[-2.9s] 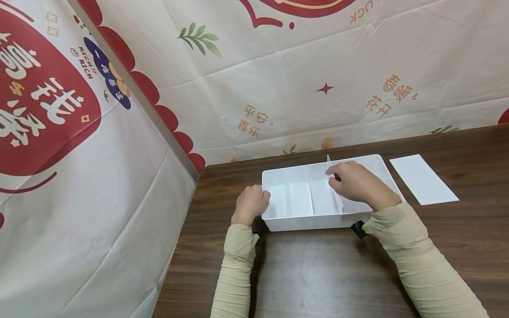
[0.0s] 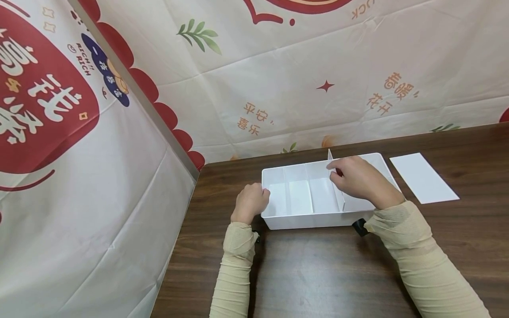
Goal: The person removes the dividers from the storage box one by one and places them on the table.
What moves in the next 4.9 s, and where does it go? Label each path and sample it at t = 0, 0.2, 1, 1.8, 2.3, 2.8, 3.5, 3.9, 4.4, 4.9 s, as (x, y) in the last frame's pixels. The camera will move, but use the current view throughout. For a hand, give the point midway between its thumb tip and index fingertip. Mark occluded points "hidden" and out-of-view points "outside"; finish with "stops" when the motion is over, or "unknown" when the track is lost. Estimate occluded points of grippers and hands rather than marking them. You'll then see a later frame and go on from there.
white plastic divider: hidden (337, 180) (338, 179) (338, 178) (339, 177) (339, 177) (340, 176) (341, 173) (344, 171) (346, 169)

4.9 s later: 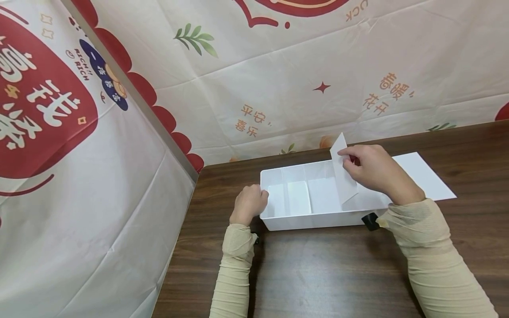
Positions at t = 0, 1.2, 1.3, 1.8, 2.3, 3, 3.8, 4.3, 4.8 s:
white plastic divider: (344, 170) (350, 165) (352, 166) (372, 163) (398, 159) (437, 157) (470, 157) (490, 153) (484, 153)
right hand: (349, 158) (357, 155) (359, 156) (380, 153) (410, 146) (449, 144) (484, 141) outside (494, 132)

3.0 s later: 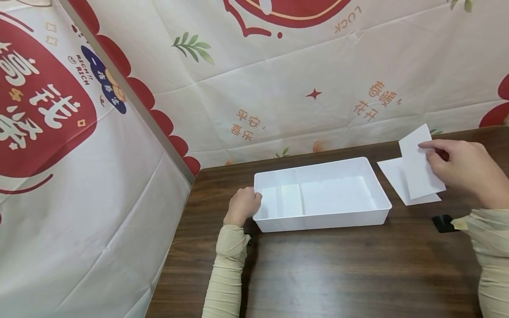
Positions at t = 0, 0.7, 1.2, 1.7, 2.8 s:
white plastic divider: (422, 162) (452, 162) (470, 158) (466, 158) (457, 168)
right hand: (432, 149) (465, 146) (488, 139) (475, 139) (466, 153)

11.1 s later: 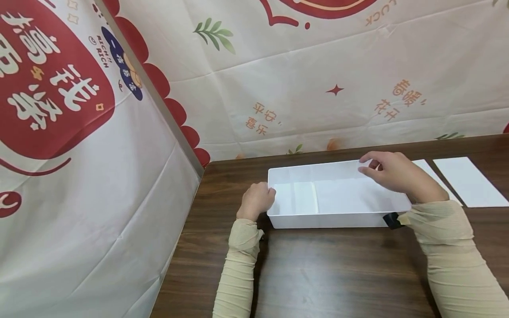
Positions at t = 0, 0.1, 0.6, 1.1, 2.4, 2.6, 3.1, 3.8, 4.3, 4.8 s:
right hand: (367, 167) (363, 168) (340, 175) (326, 178) (314, 188) stops

